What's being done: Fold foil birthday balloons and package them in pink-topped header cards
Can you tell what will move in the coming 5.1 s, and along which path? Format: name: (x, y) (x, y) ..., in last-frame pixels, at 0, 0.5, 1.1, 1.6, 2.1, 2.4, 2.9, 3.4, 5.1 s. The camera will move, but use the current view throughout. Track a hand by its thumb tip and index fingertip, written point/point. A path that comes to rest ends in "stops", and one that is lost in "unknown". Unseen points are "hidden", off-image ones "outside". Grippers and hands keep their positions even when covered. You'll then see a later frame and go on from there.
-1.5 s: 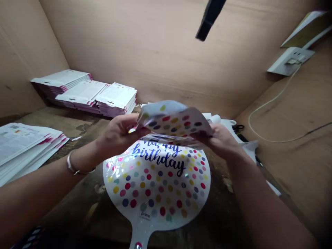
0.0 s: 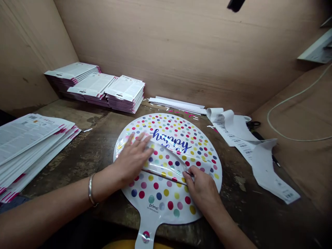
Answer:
polka-dot foil birthday balloon: (162, 163) (168, 165) (171, 168) (167, 175) (161, 182) (169, 164) (167, 163) (169, 162) (161, 184)
left hand: (149, 157)/(153, 152) (163, 167)/(166, 150) (163, 169)/(167, 150) (153, 175)/(161, 173) (145, 177)/(154, 177) (149, 167)/(149, 171) (152, 162)/(153, 161) (159, 177)/(169, 167) (147, 167)/(144, 171)
right hand: (186, 171)/(188, 178) (170, 185)/(171, 164) (170, 153)/(173, 150) (175, 158)/(175, 157) (177, 188)/(165, 175) (180, 177)/(176, 179) (179, 172)/(176, 172) (172, 185)/(171, 161) (170, 177)/(164, 171)

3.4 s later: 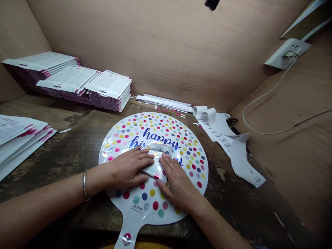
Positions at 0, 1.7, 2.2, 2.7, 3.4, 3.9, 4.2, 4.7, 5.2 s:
polka-dot foil birthday balloon: (157, 160) (147, 183) (170, 169) (187, 158) (193, 171) (192, 170) (165, 176) (164, 177) (180, 180)
white pink-topped header card packet: (9, 130) (9, 130) outside (69, 140) (143, 174) (156, 174) (141, 168) (139, 168) (152, 171)
left hand: (146, 176)/(157, 165) (133, 167)/(130, 172) outside (71, 158)/(82, 154) (122, 181)/(139, 164) (146, 201)/(159, 155) (150, 197)/(157, 156) (150, 192)/(157, 155) (150, 195)/(156, 154)
right hand: (160, 182)/(159, 158) (157, 175)/(152, 169) unknown

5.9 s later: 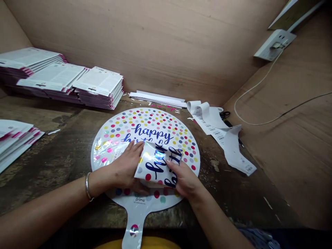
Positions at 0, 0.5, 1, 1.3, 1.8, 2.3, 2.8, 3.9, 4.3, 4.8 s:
polka-dot foil birthday balloon: (158, 166) (184, 169) (179, 173) (173, 173) hidden hidden hidden hidden hidden hidden
white pink-topped header card packet: (136, 163) (147, 166) (147, 169) (152, 174) (150, 167) (148, 163) (147, 166) (146, 166) (148, 163) (145, 166)
left hand: (145, 195)/(153, 151) (145, 190)/(155, 147) (143, 193)/(155, 149) (145, 200)/(163, 155) (141, 179)/(151, 167) (135, 185)/(144, 170) (136, 188)/(143, 165) stops
right hand: (165, 158)/(162, 152) (187, 163)/(183, 159) (185, 164)/(185, 163) (169, 172)/(171, 176) (168, 185)/(160, 174) (156, 179)/(151, 180) (143, 182)/(137, 180) (149, 180)/(144, 182) (138, 180)/(140, 184) (158, 176)/(152, 162)

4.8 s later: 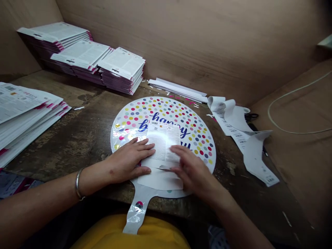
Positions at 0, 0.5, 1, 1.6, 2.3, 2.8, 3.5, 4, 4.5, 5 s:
white pink-topped header card packet: (161, 154) (166, 151) (165, 148) (163, 143) (164, 143) (178, 144) (173, 138) (166, 138) (167, 145) (166, 139)
left hand: (150, 171)/(157, 152) (152, 165)/(159, 148) (155, 170)/(160, 171) (150, 159)/(150, 151) (150, 159)/(154, 144) (154, 154)/(143, 126) (173, 163)/(168, 156) (167, 161)/(162, 151) (166, 166)/(164, 154) (166, 165)/(164, 152)
right hand: (173, 166)/(169, 152) (193, 186)/(190, 166) (172, 179)/(170, 167) (173, 159)/(181, 157) (170, 156)/(183, 149) (192, 147)/(188, 151) (181, 167)/(180, 152) (189, 167)/(193, 153) (200, 176)/(198, 184) (171, 177)/(168, 183)

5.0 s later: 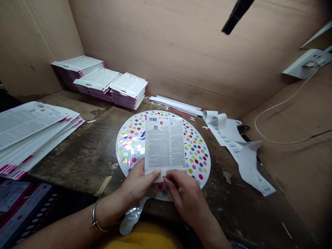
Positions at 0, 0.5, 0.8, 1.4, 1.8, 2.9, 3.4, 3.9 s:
white pink-topped header card packet: (165, 147) (111, 127) (97, 124) (106, 124) stops
polka-dot foil birthday balloon: (163, 149) (166, 149) (167, 149) (165, 145) (170, 143) (173, 142) (172, 140) (175, 140)
stack of polka-dot foil balloons: hidden hidden hidden hidden hidden (167, 169) (166, 161) (166, 176)
left hand: (166, 169)/(164, 160) (103, 133)/(95, 119) (114, 147)/(117, 136) (146, 175)/(156, 164) (159, 175)/(165, 166) (163, 169)/(162, 171) (163, 159)/(165, 161) (161, 147)/(158, 151)
right hand: (170, 180)/(168, 187) (176, 189)/(171, 175) (169, 188)/(163, 176) (180, 200)/(175, 194) (187, 209)/(179, 185) (175, 175)/(171, 172) (167, 167)/(174, 156) (171, 198)/(169, 199)

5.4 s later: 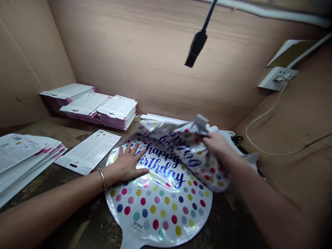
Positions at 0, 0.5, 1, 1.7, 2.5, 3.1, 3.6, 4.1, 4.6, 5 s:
polka-dot foil birthday balloon: (184, 149) (215, 137) (258, 120) (164, 178) (162, 164) (161, 162) (161, 162) (157, 161) (155, 164) (160, 163)
stack of polka-dot foil balloons: (160, 178) (161, 174) (157, 176) (159, 194) stops
left hand: (148, 171)/(146, 150) (148, 174)/(145, 151) (153, 177)/(151, 154) (119, 194)/(130, 191) (122, 159)/(122, 162) (126, 157)/(122, 160) (123, 158)/(118, 161) (141, 175)/(149, 161) (158, 206)/(164, 183) (136, 197)/(136, 174)

